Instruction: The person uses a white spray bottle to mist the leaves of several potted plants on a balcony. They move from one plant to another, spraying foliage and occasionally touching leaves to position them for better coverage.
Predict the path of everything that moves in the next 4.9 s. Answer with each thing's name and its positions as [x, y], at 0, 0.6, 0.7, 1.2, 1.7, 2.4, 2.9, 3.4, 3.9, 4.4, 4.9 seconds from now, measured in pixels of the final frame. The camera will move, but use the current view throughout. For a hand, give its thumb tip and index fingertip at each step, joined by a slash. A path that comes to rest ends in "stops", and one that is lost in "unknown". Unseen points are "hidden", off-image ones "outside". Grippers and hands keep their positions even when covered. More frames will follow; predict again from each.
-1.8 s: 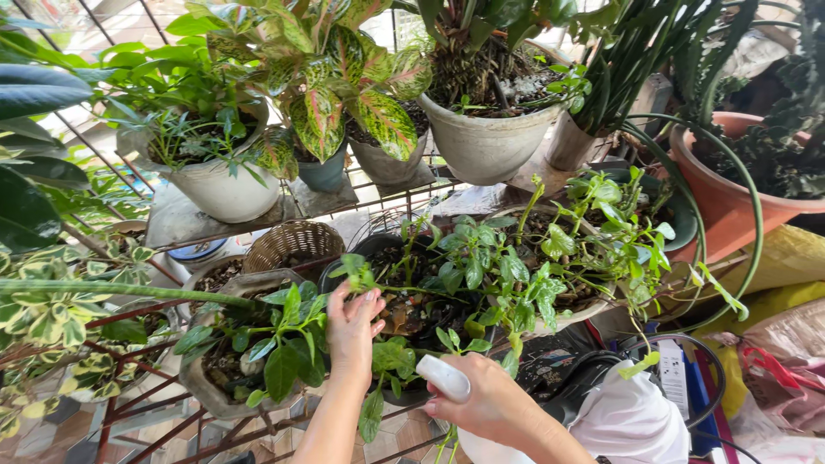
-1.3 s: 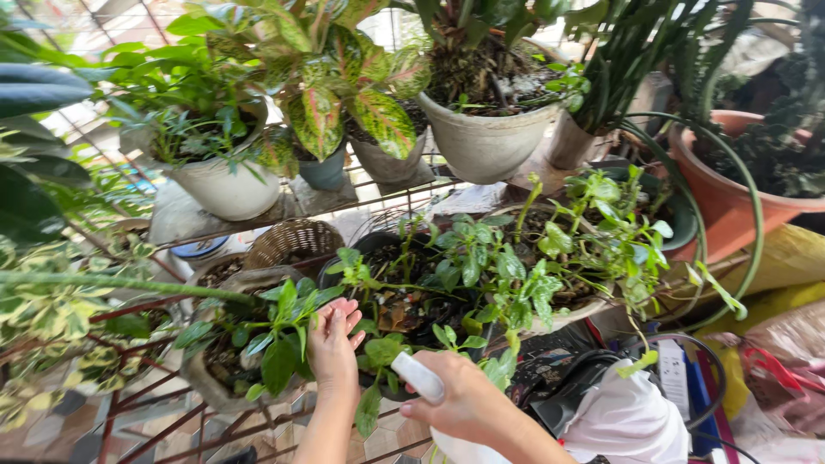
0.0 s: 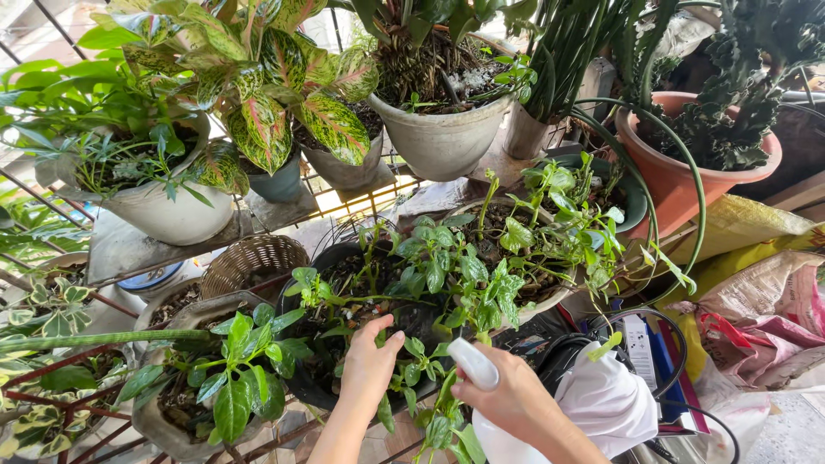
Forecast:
white spray bottle: [498, 412] [477, 396] [475, 399] [522, 407] [547, 422] [544, 410] [552, 403] [557, 398] [569, 398] [574, 403] [567, 375]
left hand: [401, 335]/[388, 317] [393, 317]/[392, 304] [392, 314]/[394, 306] [450, 349]/[430, 315] [467, 354]/[448, 317] [460, 336]/[447, 297] [462, 305]/[455, 276] [475, 311]/[474, 278] [495, 315]/[479, 296] [471, 274]/[446, 282] [473, 287]/[456, 286]
right hand: [459, 389]/[468, 374] [440, 375]/[448, 358] [441, 386]/[444, 363] [483, 386]/[488, 376] [510, 404]/[510, 370] [507, 388]/[512, 369] [516, 377]/[515, 344] [522, 366]/[521, 346] [532, 368]/[538, 341] [536, 375]/[537, 343] [525, 343]/[530, 323]

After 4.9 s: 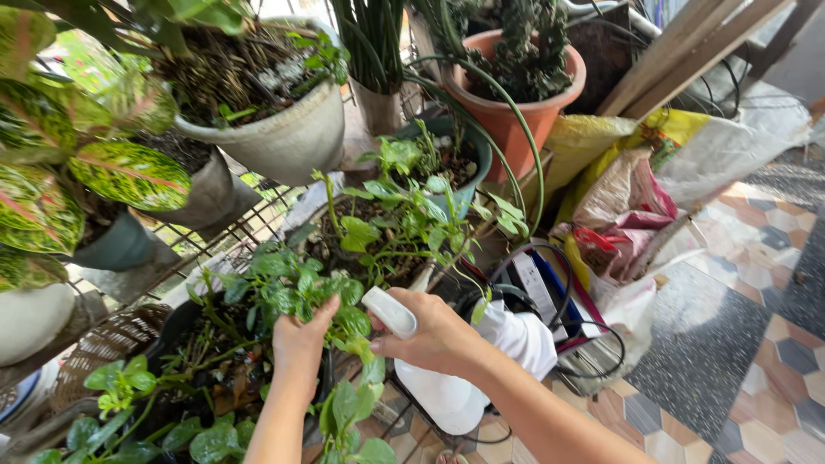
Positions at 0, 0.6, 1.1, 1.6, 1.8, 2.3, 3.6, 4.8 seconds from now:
white spray bottle: [423, 363] [451, 344] [486, 318] [454, 331] [428, 368] [422, 425] [444, 454] outside
left hand: [336, 300]/[323, 303] [330, 300]/[309, 324] [334, 299]/[314, 323] [326, 306]/[312, 322] [322, 307]/[308, 318] [312, 308]/[303, 318] [347, 440]/[351, 443] outside
right hand: [373, 349]/[379, 324] [406, 308]/[415, 293] [444, 278]/[459, 272] [405, 296]/[418, 279] [370, 347]/[389, 328] [369, 421]/[379, 397] [407, 456]/[404, 430] outside

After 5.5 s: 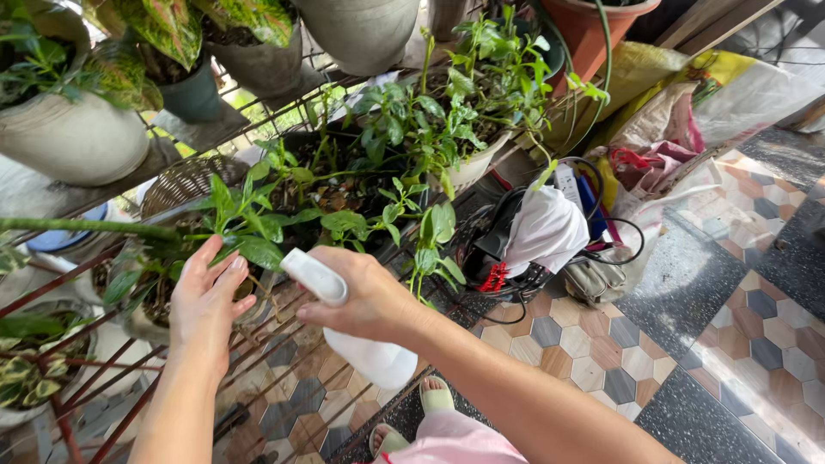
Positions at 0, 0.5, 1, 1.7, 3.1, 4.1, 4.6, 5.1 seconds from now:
white spray bottle: [353, 322] [351, 307] [337, 336] [349, 308] [352, 315] [347, 316] [347, 337] [304, 374]
left hand: [239, 263]/[217, 239] [231, 257]/[205, 244] [225, 259]/[228, 250] [214, 281]/[219, 274] [229, 277]/[227, 267] [238, 286]/[238, 276] [223, 283]/[223, 274] [221, 274]/[227, 261]
right hand: [299, 312]/[306, 275] [298, 299]/[301, 270] [272, 341]/[291, 314] [294, 296]/[306, 274] [300, 306]/[314, 284] [294, 317]/[302, 292] [292, 344]/[299, 319] [254, 380]/[260, 353]

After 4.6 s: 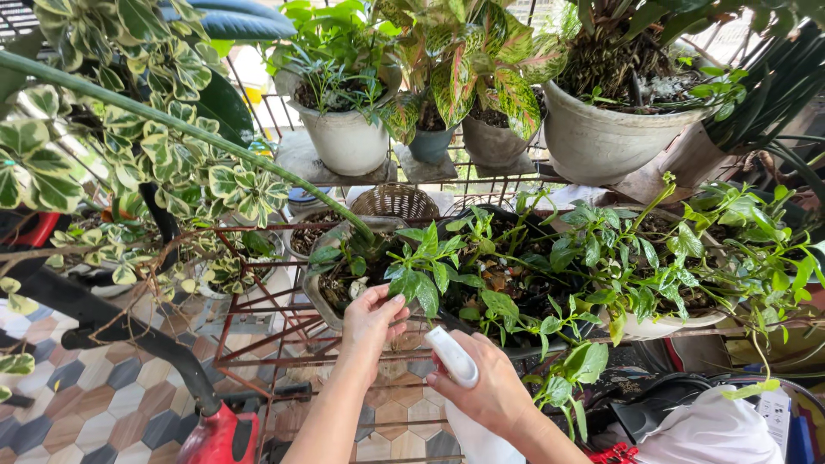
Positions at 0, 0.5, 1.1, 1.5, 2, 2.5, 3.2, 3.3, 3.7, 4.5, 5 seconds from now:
white spray bottle: [474, 405] [426, 411] [412, 394] [405, 378] [392, 376] [371, 373] [391, 331] [402, 340] [427, 381] [452, 389] [485, 400]
left hand: [399, 296]/[400, 288] [400, 289]/[406, 280] [371, 307]/[390, 280] [367, 283]/[375, 271] [354, 277]/[352, 263] [353, 269]/[356, 261] [349, 238]/[347, 218] [350, 226]/[346, 203] [348, 215]/[347, 197] [414, 272]/[415, 247] [424, 272]/[429, 253]
right hand: [429, 380]/[443, 363] [390, 388]/[403, 369] [373, 368]/[386, 342] [369, 350]/[392, 344] [360, 358]/[383, 319] [339, 360]/[358, 333] [364, 306]/[381, 291] [377, 309]/[393, 298] [404, 346]/[423, 337] [426, 352]/[448, 339] [456, 356]/[478, 348]

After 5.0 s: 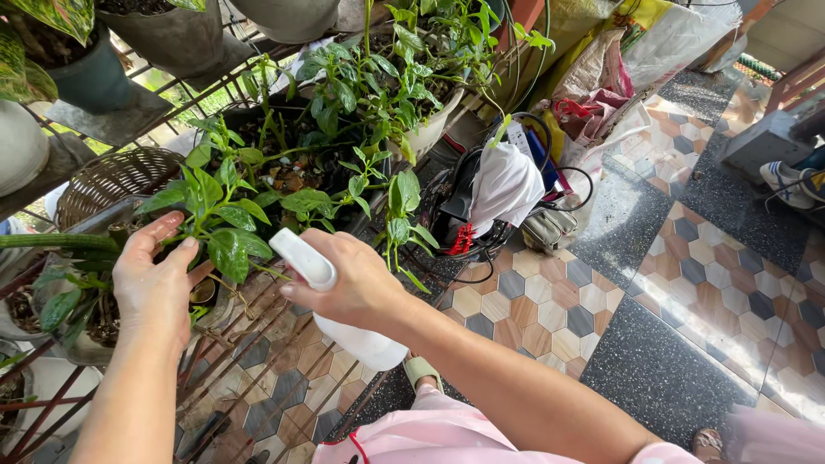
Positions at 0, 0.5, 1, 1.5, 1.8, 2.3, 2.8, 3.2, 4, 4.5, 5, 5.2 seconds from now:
white spray bottle: [340, 304] [342, 300] [331, 296] [251, 269] [242, 262] [247, 241] [251, 231] [310, 221] [180, 306] [124, 298] outside [98, 344]
left hand: [193, 241]/[181, 217] [198, 238]/[184, 213] [192, 243]/[175, 223] [149, 263]/[131, 243] [126, 281]/[115, 259] [124, 280]/[119, 263] [124, 281]/[124, 263] [137, 279]/[120, 266] [196, 290]/[215, 263] [16, 345]/[41, 330] outside outside
right hand: [284, 294]/[300, 268] [290, 296]/[301, 264] [270, 303]/[284, 274] [201, 297]/[172, 250] [198, 285]/[165, 255] [203, 267]/[170, 238] [205, 255]/[177, 234] [265, 237]/[259, 220] [150, 365]/[25, 286] outside/[7, 310] outside outside

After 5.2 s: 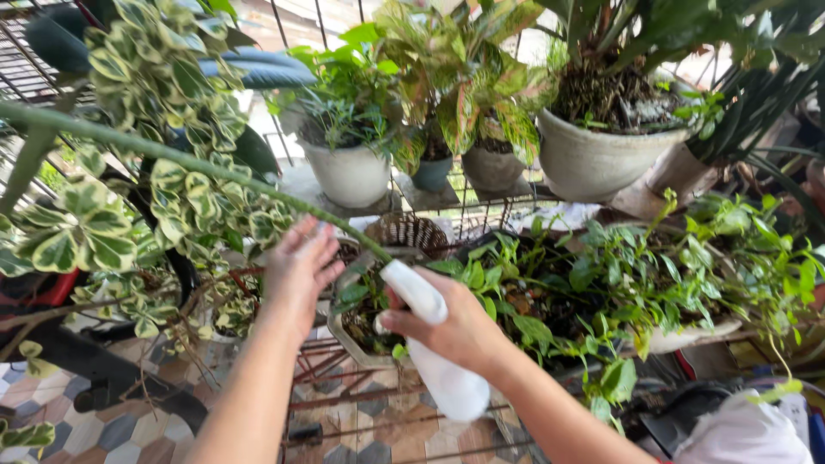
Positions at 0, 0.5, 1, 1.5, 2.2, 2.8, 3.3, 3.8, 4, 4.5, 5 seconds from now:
white spray bottle: [438, 343] [445, 371] [424, 355] [432, 361] [337, 324] [288, 322] [266, 345] [270, 365] [249, 364] [228, 376] [230, 363]
left hand: [323, 232]/[319, 217] [352, 274]/[360, 266] [362, 288]/[370, 279] [346, 290]/[342, 272] [237, 270]/[217, 254] [172, 260]/[167, 243] [90, 330]/[68, 316] [60, 331]/[8, 340] [62, 300]/[12, 301] [126, 272]/[126, 262] [165, 272]/[176, 271]
right hand: [382, 319]/[397, 303] [397, 341]/[410, 329] [375, 337]/[398, 322] [381, 347]/[397, 322] [280, 305]/[306, 296] [248, 306]/[256, 285] [200, 345]/[226, 303] [196, 371]/[229, 313] [171, 377]/[220, 320] [145, 381]/[208, 326] [158, 343]/[208, 324]

